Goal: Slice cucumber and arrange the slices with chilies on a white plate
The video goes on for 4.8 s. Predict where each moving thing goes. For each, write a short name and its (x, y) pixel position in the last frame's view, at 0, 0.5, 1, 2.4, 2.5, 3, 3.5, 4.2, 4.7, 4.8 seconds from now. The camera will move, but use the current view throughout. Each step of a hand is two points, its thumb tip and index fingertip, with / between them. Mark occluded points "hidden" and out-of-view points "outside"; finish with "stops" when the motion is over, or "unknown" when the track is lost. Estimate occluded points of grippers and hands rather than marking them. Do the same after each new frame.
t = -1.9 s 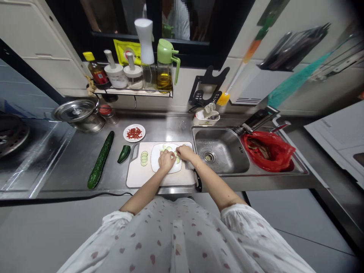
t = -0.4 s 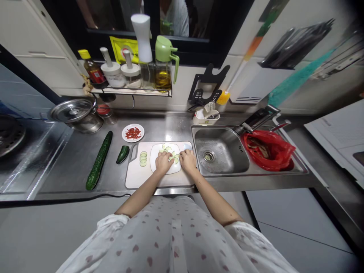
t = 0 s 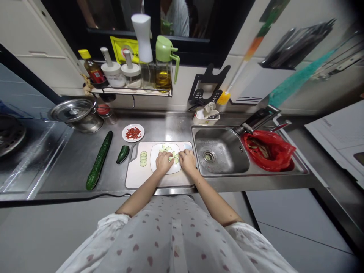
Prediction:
left hand: (173, 158)/(172, 157) (174, 158)/(174, 158) (174, 158)/(175, 158) (172, 159)/(173, 159) (171, 159)/(171, 158) (161, 168)/(161, 167) (139, 166)/(136, 165) (142, 164)/(138, 164) (143, 164)/(140, 163) (143, 164)/(141, 162)
right hand: (179, 155)/(178, 154) (181, 156)/(180, 155) (182, 155)/(181, 156) (178, 161)/(177, 158) (179, 160)/(177, 158) (181, 170)/(178, 167) stops

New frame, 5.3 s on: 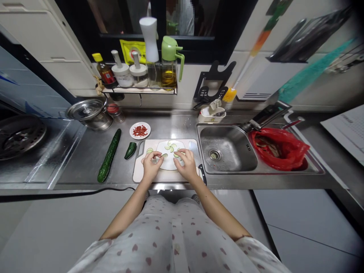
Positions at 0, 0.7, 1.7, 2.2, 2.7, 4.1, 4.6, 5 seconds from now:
thin cucumber slice: (164, 155) (171, 156) (171, 155) (171, 157) (170, 160) stops
left hand: (162, 157)/(161, 155) (163, 151)/(169, 161) (170, 157)/(168, 153) (170, 159)/(168, 154) (169, 161)/(168, 156) stops
right hand: (176, 158)/(173, 153) (176, 157)/(172, 155) (174, 159)/(173, 160) (173, 160)/(172, 163) (173, 163)/(172, 164) (172, 166)/(171, 166) stops

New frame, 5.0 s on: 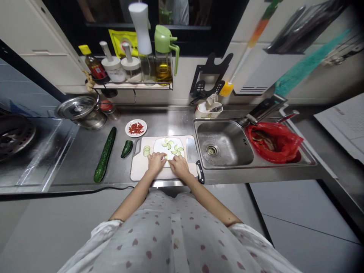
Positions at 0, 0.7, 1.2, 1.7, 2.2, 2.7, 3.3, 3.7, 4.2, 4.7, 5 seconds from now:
thin cucumber slice: (146, 154) (146, 154) (146, 154) (146, 154) (146, 154) (146, 154) (144, 154) (158, 151) (166, 152) (167, 149) (167, 149)
left hand: (166, 159)/(166, 155) (166, 159)/(166, 155) (166, 158)/(166, 156) (162, 156)/(162, 153) (146, 155)/(141, 154) (147, 155)/(143, 154) (146, 154)/(144, 151) (157, 150)/(156, 149) (163, 148)/(166, 153) (166, 151)/(165, 147) (168, 151)/(165, 144)
right hand: (170, 163)/(169, 162) (170, 163)/(170, 163) (169, 163)/(168, 161) (170, 160)/(169, 159) (176, 158)/(174, 158) (177, 159)/(174, 159) (176, 159)/(173, 158) (170, 152)/(167, 149) (170, 149)/(167, 150) (169, 152)/(169, 153) (168, 151)/(170, 153)

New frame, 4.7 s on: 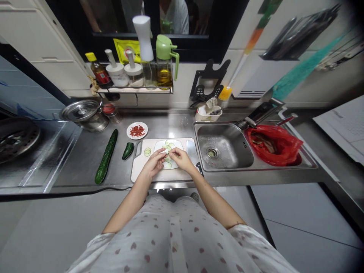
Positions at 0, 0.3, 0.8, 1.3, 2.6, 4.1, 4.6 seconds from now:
thin cucumber slice: (168, 151) (167, 151) (167, 152) (167, 159) stops
left hand: (167, 153)/(165, 148) (168, 153)/(165, 146) (168, 153)/(165, 147) (166, 160)/(165, 158) stops
right hand: (170, 153)/(169, 155) (169, 152)/(170, 155) (169, 153)/(171, 155) (168, 157)/(170, 157) (170, 159)/(171, 159) (175, 159)/(177, 158) (175, 159)/(176, 158)

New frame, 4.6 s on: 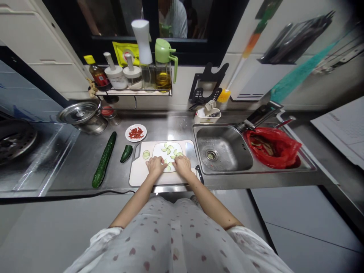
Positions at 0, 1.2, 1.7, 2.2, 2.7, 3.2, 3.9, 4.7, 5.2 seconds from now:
thin cucumber slice: (146, 155) (146, 155) (145, 156) (155, 156) (164, 157) (165, 156) (161, 153) (158, 155) (158, 155)
left hand: (166, 164)/(163, 164) (149, 156)/(144, 154) (145, 157)/(143, 156) (157, 156)/(156, 154) (164, 158)/(162, 157) (163, 153)/(162, 153) (161, 154)/(158, 148) (158, 153)/(155, 148) (157, 153)/(156, 148)
right hand: (173, 162)/(175, 161) (174, 160)/(174, 160) (175, 160)/(175, 161) (168, 157)/(166, 153) (166, 156)/(165, 157) (168, 154)/(166, 156) (165, 155)/(164, 157) (161, 155)/(159, 156) (160, 155)/(159, 156)

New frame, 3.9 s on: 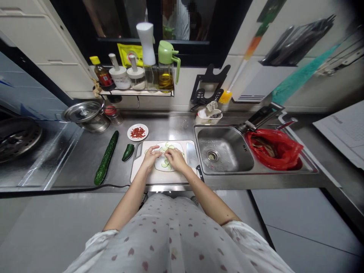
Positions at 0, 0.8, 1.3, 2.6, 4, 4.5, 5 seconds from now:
left hand: (163, 153)/(159, 147) (159, 152)/(156, 147) (158, 153)/(157, 148) (158, 154)/(159, 152) (158, 154)/(158, 151) (154, 152)/(154, 148) (145, 155)/(143, 152)
right hand: (166, 154)/(165, 156) (162, 154)/(160, 155) (161, 155)/(160, 155) (160, 160)/(161, 159) (160, 159)/(162, 157) (162, 157)/(163, 153) (186, 151)/(186, 150)

